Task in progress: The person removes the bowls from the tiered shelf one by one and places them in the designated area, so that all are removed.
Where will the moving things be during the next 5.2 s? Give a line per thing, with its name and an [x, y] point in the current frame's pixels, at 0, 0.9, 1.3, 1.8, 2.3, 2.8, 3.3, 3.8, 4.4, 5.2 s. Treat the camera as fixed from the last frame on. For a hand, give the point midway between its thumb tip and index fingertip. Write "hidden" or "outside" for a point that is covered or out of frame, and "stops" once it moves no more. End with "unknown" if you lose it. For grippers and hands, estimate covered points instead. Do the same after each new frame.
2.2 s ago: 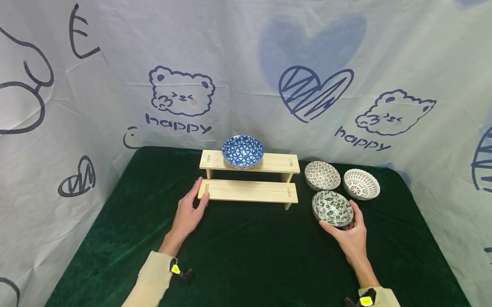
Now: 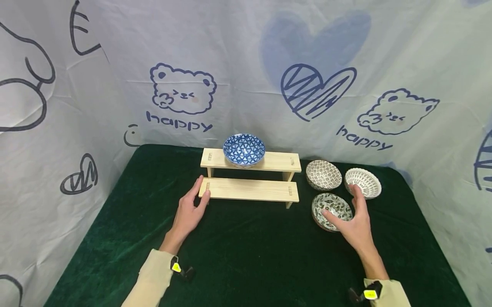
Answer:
blue patterned bowl: [244, 149] [244, 149] [244, 149] [244, 149] [244, 149] [244, 150] [244, 150] [245, 150] [251, 152] [270, 158]
right hand: [332, 194] [296, 179] [279, 175] [261, 161] [254, 153] [251, 150] [248, 150] [248, 151] [253, 153] [270, 159]

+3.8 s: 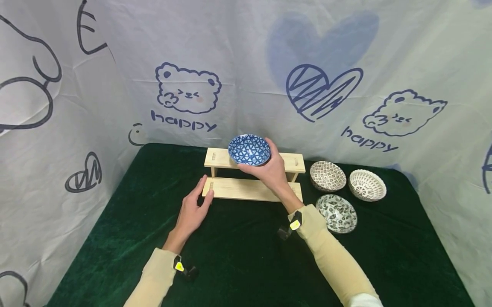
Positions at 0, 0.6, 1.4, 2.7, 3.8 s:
blue patterned bowl: [249, 150] [255, 152] [274, 159] [325, 176] [373, 204]
right hand: [252, 151] [257, 153] [274, 159] [323, 175] [368, 201]

